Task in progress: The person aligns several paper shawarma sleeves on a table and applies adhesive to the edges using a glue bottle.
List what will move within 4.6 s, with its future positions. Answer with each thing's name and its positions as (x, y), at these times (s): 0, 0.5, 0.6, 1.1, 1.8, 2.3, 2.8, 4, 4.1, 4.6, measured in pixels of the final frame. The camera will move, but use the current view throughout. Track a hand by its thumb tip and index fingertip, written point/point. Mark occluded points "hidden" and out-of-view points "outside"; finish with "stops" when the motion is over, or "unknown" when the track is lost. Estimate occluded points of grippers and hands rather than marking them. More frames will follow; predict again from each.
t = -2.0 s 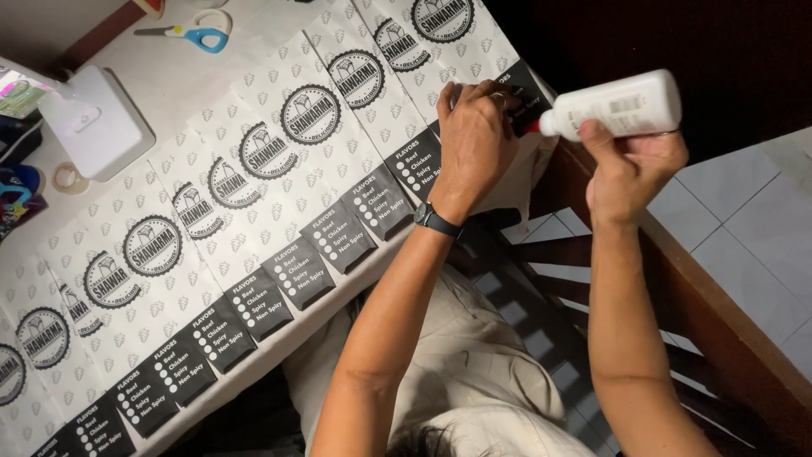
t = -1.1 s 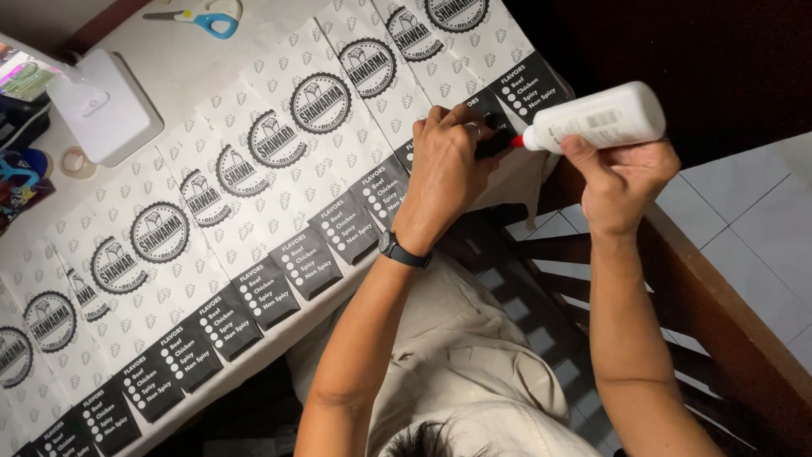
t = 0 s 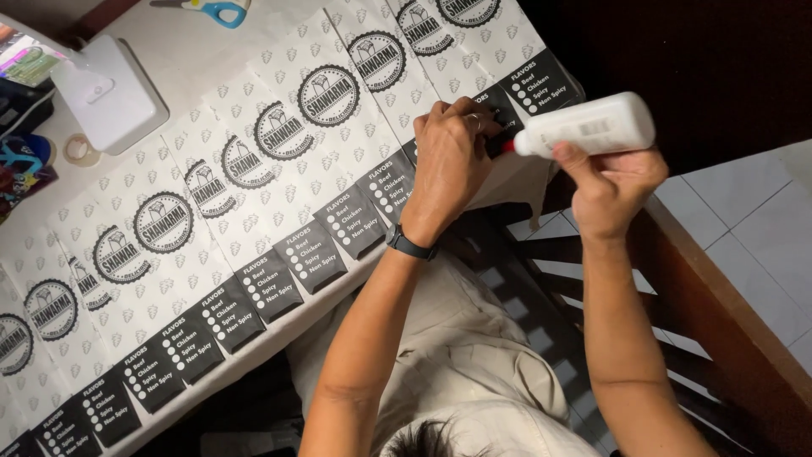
white glue bottle with red nozzle: (586, 127) (609, 133) (576, 140) (534, 154) (547, 149) (508, 169) (477, 186) (506, 175) (523, 180) (427, 218)
left hand: (467, 138)/(497, 133) (449, 162)/(450, 166) (453, 177)/(452, 167) (463, 199)/(450, 169) (437, 172)/(450, 169) (412, 219)/(407, 196) (417, 227)/(404, 194) (383, 206)/(399, 199) (367, 207)/(381, 202) (373, 270)/(359, 239)
right hand: (557, 140)/(577, 131) (584, 147)/(605, 140) (551, 157)/(569, 157) (503, 177)/(535, 150) (515, 169)/(543, 148) (487, 188)/(521, 176) (453, 209)/(471, 189) (484, 200)/(512, 191) (501, 195)/(535, 203) (412, 240)/(430, 201)

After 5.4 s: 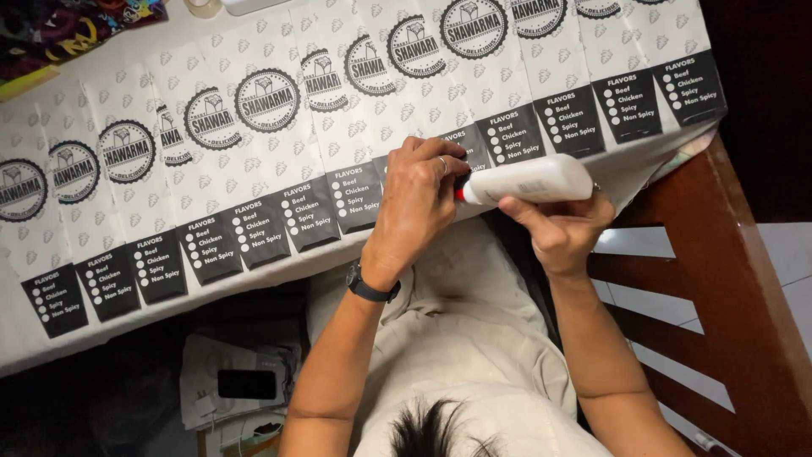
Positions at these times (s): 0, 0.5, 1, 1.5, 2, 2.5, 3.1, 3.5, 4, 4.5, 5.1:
white glue bottle with red nozzle: (529, 182) (581, 176) (466, 195) (510, 191) (526, 186) (433, 199) (452, 193) (439, 197) (392, 201) (398, 194) (372, 206)
left hand: (457, 176)/(467, 175) (417, 186)/(420, 181) (410, 231)/(409, 197) (411, 208)/(410, 200) (388, 198)/(401, 188) (361, 244)/(355, 219) (359, 222)/(357, 216) (335, 220)/(357, 220) (314, 253)/(305, 232) (312, 247)/(304, 228) (285, 230)/(306, 228)
right hand: (507, 194)/(541, 164) (556, 188)/(610, 160) (451, 221)/(477, 190) (485, 210)/(515, 184) (505, 199)/(536, 175) (419, 226)/(437, 198) (432, 217)/(456, 190) (424, 222)/(442, 198) (378, 226)/(393, 201) (384, 220)/(399, 195) (364, 230)/(378, 205)

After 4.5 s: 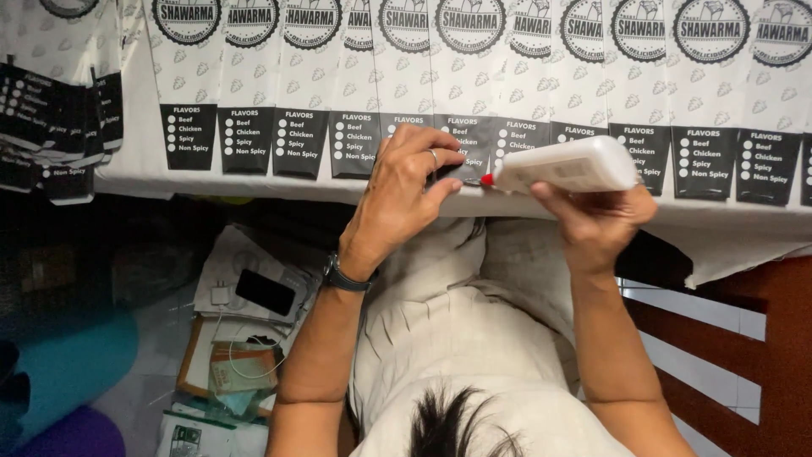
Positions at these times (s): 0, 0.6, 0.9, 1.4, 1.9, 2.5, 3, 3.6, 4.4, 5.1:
white glue bottle with red nozzle: (566, 168) (533, 170) (578, 170) (452, 160) (505, 159) (521, 160) (421, 149) (449, 145) (450, 149) (308, 143)
left hand: (458, 186)/(463, 164) (440, 159)/(462, 166) (417, 155)/(425, 146) (399, 192)/(403, 168) (404, 175)/(404, 163) (375, 160)/(399, 159) (346, 185)/(344, 160) (349, 174)/(343, 157) (314, 159)/(333, 156) (280, 183)/(278, 161)
right hand: (537, 188)/(565, 169) (512, 190)/(539, 171) (547, 186)/(577, 184) (435, 180)/(458, 163) (484, 183)/(505, 165) (493, 180)/(517, 165) (405, 171)/(425, 145) (426, 173)/(445, 147) (427, 171)/(445, 153) (305, 167)/(313, 140)

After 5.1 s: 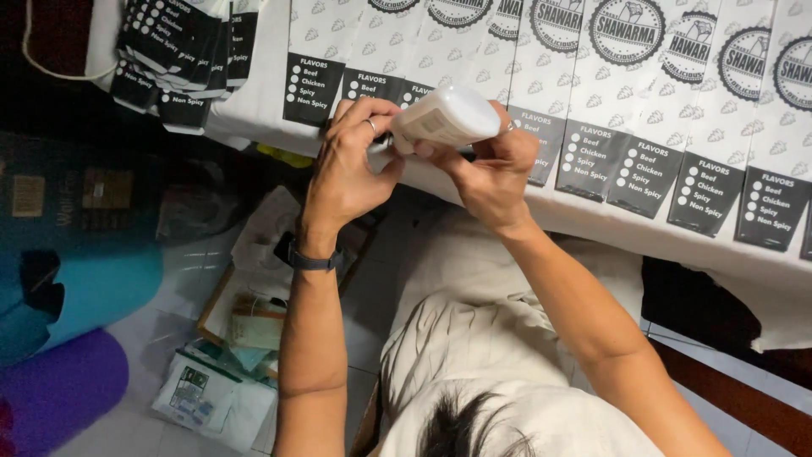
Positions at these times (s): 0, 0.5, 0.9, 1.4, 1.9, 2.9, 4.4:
white glue bottle with red nozzle: (445, 121) (499, 126) (450, 122) (475, 116) (378, 92) (380, 97) (291, 69)
left hand: (398, 155)/(405, 133) (405, 144)/(407, 128) (382, 134)/(404, 131) (357, 116)/(351, 118) (342, 143)/(342, 126) (318, 124)/(341, 119) (287, 130)/(285, 110)
right hand: (434, 145)/(454, 119) (482, 152)/(507, 127) (438, 147)/(458, 121) (447, 143)/(467, 121) (363, 119)/(393, 111) (363, 125)/(395, 116) (276, 98)/(307, 87)

